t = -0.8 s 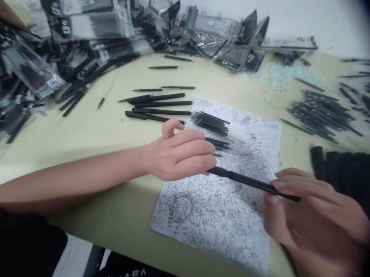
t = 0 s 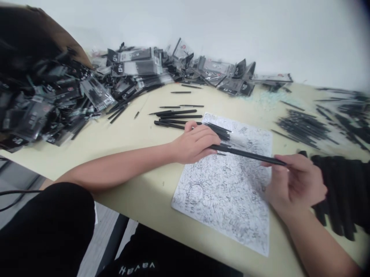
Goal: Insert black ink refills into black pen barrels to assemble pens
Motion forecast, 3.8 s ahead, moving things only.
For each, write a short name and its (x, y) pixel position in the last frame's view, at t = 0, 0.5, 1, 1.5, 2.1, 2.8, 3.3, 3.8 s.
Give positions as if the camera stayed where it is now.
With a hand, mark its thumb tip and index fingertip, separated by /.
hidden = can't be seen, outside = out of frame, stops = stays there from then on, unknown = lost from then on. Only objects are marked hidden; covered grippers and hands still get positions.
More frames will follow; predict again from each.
black pen: (247, 155) (241, 153) (238, 155) (232, 155) (235, 155) (232, 160) (229, 152) (230, 146)
left hand: (216, 154)/(217, 147) (215, 154)/(215, 145) (211, 151)/(211, 143) (212, 151)/(210, 143) (211, 149)/(211, 142) (212, 153)/(212, 145) (211, 148)/(213, 142) (210, 139)/(209, 134)
right hand: (271, 164)/(270, 156) (261, 162)/(263, 158) (254, 167)/(253, 164) (257, 167)/(252, 168) (248, 170)/(249, 163) (252, 170)/(246, 169) (244, 165)/(240, 159) (239, 160)/(241, 151)

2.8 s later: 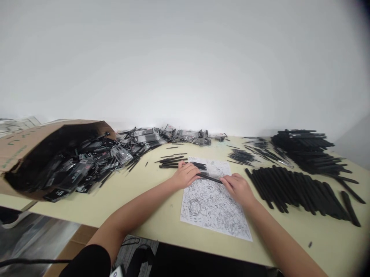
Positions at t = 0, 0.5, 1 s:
black pen: (212, 178) (209, 174) (209, 171)
left hand: (200, 177)/(200, 173) (198, 173)/(199, 171) (197, 169)/(196, 167)
right hand: (221, 180)/(221, 183) (218, 179)/(217, 179) (215, 178)/(216, 174)

